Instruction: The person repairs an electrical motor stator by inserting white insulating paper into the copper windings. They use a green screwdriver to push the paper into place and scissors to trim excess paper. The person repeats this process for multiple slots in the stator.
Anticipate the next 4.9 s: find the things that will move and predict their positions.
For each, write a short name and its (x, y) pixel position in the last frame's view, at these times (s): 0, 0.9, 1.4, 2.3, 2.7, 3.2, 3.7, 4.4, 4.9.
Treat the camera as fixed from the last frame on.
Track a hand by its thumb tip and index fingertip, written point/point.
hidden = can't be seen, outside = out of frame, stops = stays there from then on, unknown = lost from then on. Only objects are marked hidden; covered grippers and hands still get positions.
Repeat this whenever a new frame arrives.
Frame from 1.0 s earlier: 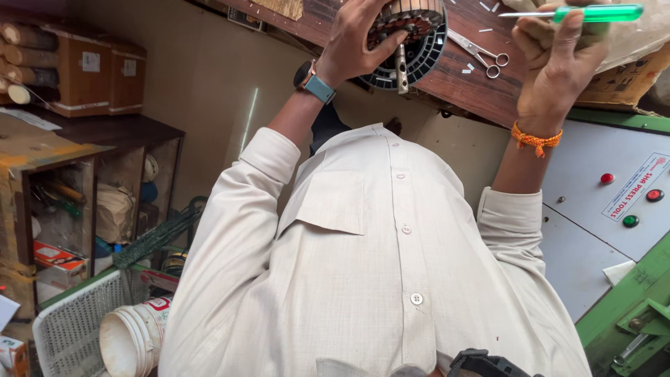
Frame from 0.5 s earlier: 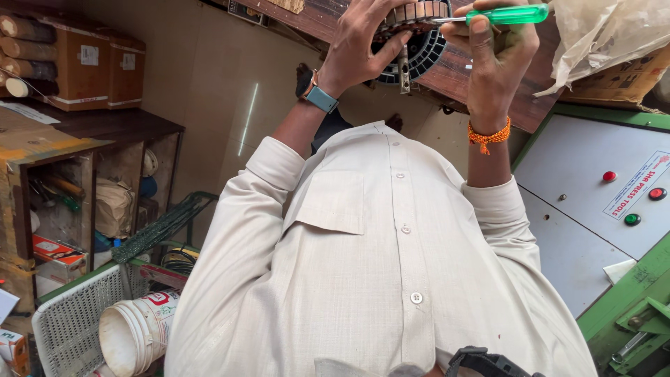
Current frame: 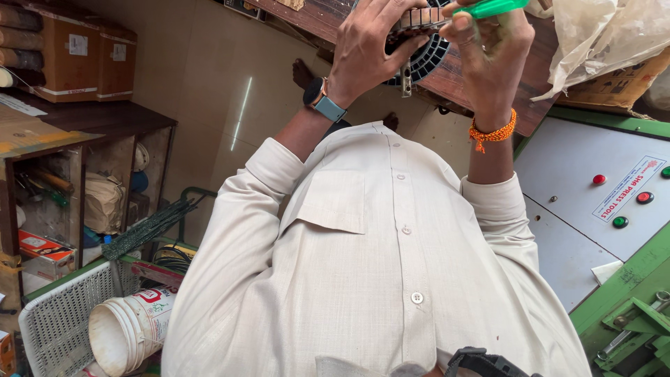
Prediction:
motor stator with copper windings: (412, 20) (408, 28) (411, 32) (432, 74) (440, 72) (446, 71) (433, 65) (427, 66) (425, 65)
green screwdriver: (484, 10) (473, 27) (443, 54) (502, 104) (499, 108) (502, 98) (518, 93) (494, 95) (464, 94)
left hand: (425, 39)/outside (410, 44)/(403, 3) (407, 42)/(399, 18) (430, 102)/(428, 65) (441, 98)/(435, 69) (447, 99)/(439, 70) (429, 78)/(444, 49) (425, 96)/(427, 63) (428, 92)/(427, 62)
right hand: (459, 14)/(464, 2) (443, 28)/(452, 7) (417, 45)/(427, 36) (473, 97)/(489, 85) (466, 101)/(483, 87) (468, 87)/(478, 77) (495, 90)/(501, 72) (464, 91)/(478, 76) (435, 80)/(448, 66)

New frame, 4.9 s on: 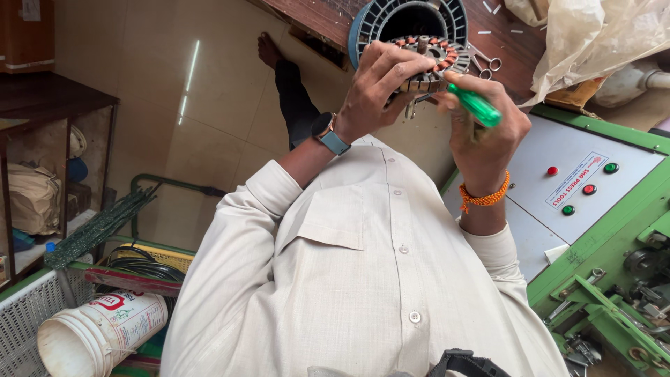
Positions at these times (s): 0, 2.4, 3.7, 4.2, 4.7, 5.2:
motor stator with copper windings: (424, 63) (378, 12) (392, 27) (418, 34) (460, 54) (432, 19)
blue-black plastic spool: (408, 25) (383, 41) (393, 39) (408, 40) (444, 48) (428, 33)
left hand: (424, 90)/(429, 61) outside (343, 20)/(348, 5) outside (422, 12)/outside outside
right hand: (442, 86)/(455, 72) (477, 19)/(468, 17) (503, 59)/(489, 57) (446, 164)/(439, 159) (468, 147)/(463, 146) (524, 118)/(515, 118)

